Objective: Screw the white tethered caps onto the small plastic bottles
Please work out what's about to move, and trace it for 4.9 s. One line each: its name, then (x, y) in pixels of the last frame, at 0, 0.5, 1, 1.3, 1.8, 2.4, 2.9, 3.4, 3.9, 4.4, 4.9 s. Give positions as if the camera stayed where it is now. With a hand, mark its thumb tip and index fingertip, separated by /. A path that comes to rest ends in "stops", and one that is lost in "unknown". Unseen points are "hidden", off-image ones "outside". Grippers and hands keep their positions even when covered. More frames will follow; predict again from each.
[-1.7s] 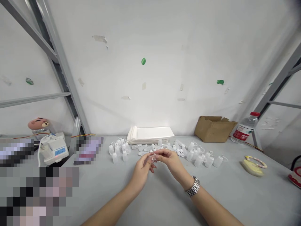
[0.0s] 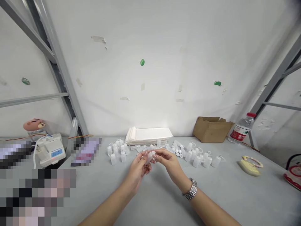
small translucent plastic bottle with tether: (150, 157) (151, 158) (151, 161) (149, 157) (147, 155) (147, 155) (145, 156) (143, 156) (142, 156) (142, 156) (143, 160)
left hand: (148, 151)/(152, 151) (150, 152)/(153, 153) (151, 153)/(154, 152) (149, 152)/(153, 148) (146, 150)/(149, 148) (146, 151)/(149, 148) (145, 151)/(149, 151) (146, 151)/(147, 157) (146, 152)/(146, 154) (146, 152)/(144, 159) (145, 151)/(145, 161)
right hand: (155, 155)/(152, 152) (156, 154)/(154, 154) (155, 156)/(153, 156) (153, 157)/(149, 154) (158, 154)/(154, 151) (156, 155)/(152, 153) (155, 157)/(150, 154) (153, 158)/(148, 155) (153, 157)/(148, 156) (154, 156)/(151, 154) (152, 161)/(148, 165)

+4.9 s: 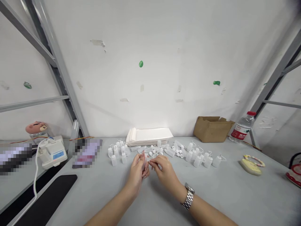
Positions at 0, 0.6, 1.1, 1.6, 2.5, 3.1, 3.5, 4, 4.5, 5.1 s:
small translucent plastic bottle with tether: (143, 161) (145, 161) (145, 161) (135, 156) (150, 156) stops
left hand: (145, 152)/(145, 161) (149, 153)/(148, 162) (150, 154)/(150, 161) (137, 150)/(138, 152) (146, 151)/(148, 150) (149, 152)/(152, 150) (147, 151)/(151, 148) (147, 150)/(152, 148) (148, 152)/(152, 150) (147, 151)/(149, 150)
right hand: (152, 162)/(148, 166) (153, 158)/(152, 160) (153, 159)/(151, 161) (151, 158)/(151, 159) (152, 159)/(151, 156) (154, 161)/(154, 162) (155, 157)/(152, 161) stops

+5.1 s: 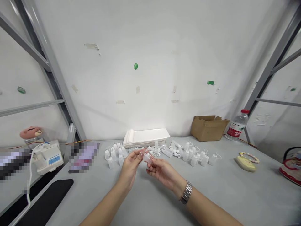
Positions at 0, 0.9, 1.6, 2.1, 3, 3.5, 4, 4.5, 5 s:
left hand: (143, 152)/(145, 151) (145, 154)/(144, 146) (143, 151)/(147, 151) (149, 156)/(150, 151) (145, 153)/(148, 150) (142, 149)/(149, 147) (145, 153)/(148, 150) (148, 157)/(150, 149) (146, 153)/(151, 150)
right hand: (151, 157)/(150, 163) (153, 152)/(149, 161) (150, 158)/(147, 165) (150, 160)/(149, 166) (150, 160)/(148, 168) (153, 154)/(148, 163) (149, 161)/(151, 169) (151, 158)/(150, 167) (152, 155)/(146, 167)

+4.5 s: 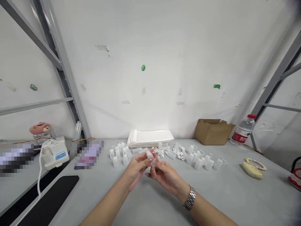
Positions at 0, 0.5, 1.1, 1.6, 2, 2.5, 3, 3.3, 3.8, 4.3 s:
small translucent plastic bottle with tether: (151, 158) (152, 158) (140, 157) (141, 158) (141, 158) (142, 158) (154, 162) (151, 161) stops
small white bottle cap: hidden hidden hidden hidden hidden (174, 155) (162, 154) (163, 152) (160, 154) (159, 154)
left hand: (153, 157)/(155, 150) (151, 153)/(156, 151) (141, 150)/(143, 149) (142, 151)/(144, 150) (142, 150)/(144, 150) (143, 151)/(146, 152) (161, 164)/(154, 158) (157, 160)/(152, 155) stops
right hand: (156, 159)/(155, 168) (157, 156)/(151, 168) (183, 156)/(178, 156) (183, 158)/(177, 159) (183, 161)/(177, 162) (176, 158)/(172, 159) (164, 151)/(162, 152) (164, 150)/(163, 151) (164, 153)/(161, 154) (162, 153)/(159, 155)

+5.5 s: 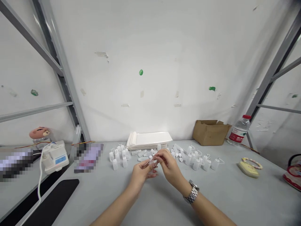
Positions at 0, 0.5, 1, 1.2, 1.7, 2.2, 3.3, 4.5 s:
small white bottle cap: (155, 157) (160, 154) (158, 156) (158, 158) (156, 159) (166, 148) (162, 153) (162, 154)
left hand: (157, 162)/(157, 160) (160, 165)/(160, 162) (160, 165)/(146, 150) (160, 165)/(151, 152) (154, 166)/(155, 161) (155, 160)/(154, 155) (153, 158)/(151, 154) (147, 157)/(153, 155)
right hand: (159, 156)/(156, 158) (162, 151)/(160, 152) (159, 156)/(157, 156) (160, 157)/(158, 158) (156, 156)/(158, 162) (168, 147)/(164, 150) (165, 152)/(161, 153) (165, 154)/(162, 156)

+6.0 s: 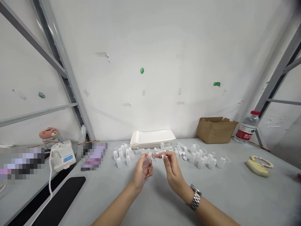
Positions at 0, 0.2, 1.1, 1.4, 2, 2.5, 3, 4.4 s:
small translucent plastic bottle with tether: (147, 161) (147, 161) (150, 160) (154, 161) (154, 164) (157, 160) (153, 163) (151, 161)
small white bottle cap: (163, 156) (163, 156) (160, 160) (160, 154) (160, 159) (159, 156) (158, 160) (161, 153)
left hand: (149, 156)/(150, 158) (149, 156)/(151, 159) (151, 154)/(153, 159) (155, 156)/(155, 163) (156, 159)/(157, 165) (157, 164)/(155, 152) (154, 164)/(154, 152) (157, 159)/(158, 160)
right hand: (166, 157)/(161, 156) (165, 156)/(162, 155) (163, 159)/(159, 160) (160, 155)/(159, 155) (159, 158)/(163, 164) (159, 156)/(162, 164) (158, 158)/(161, 163) (160, 154)/(157, 149)

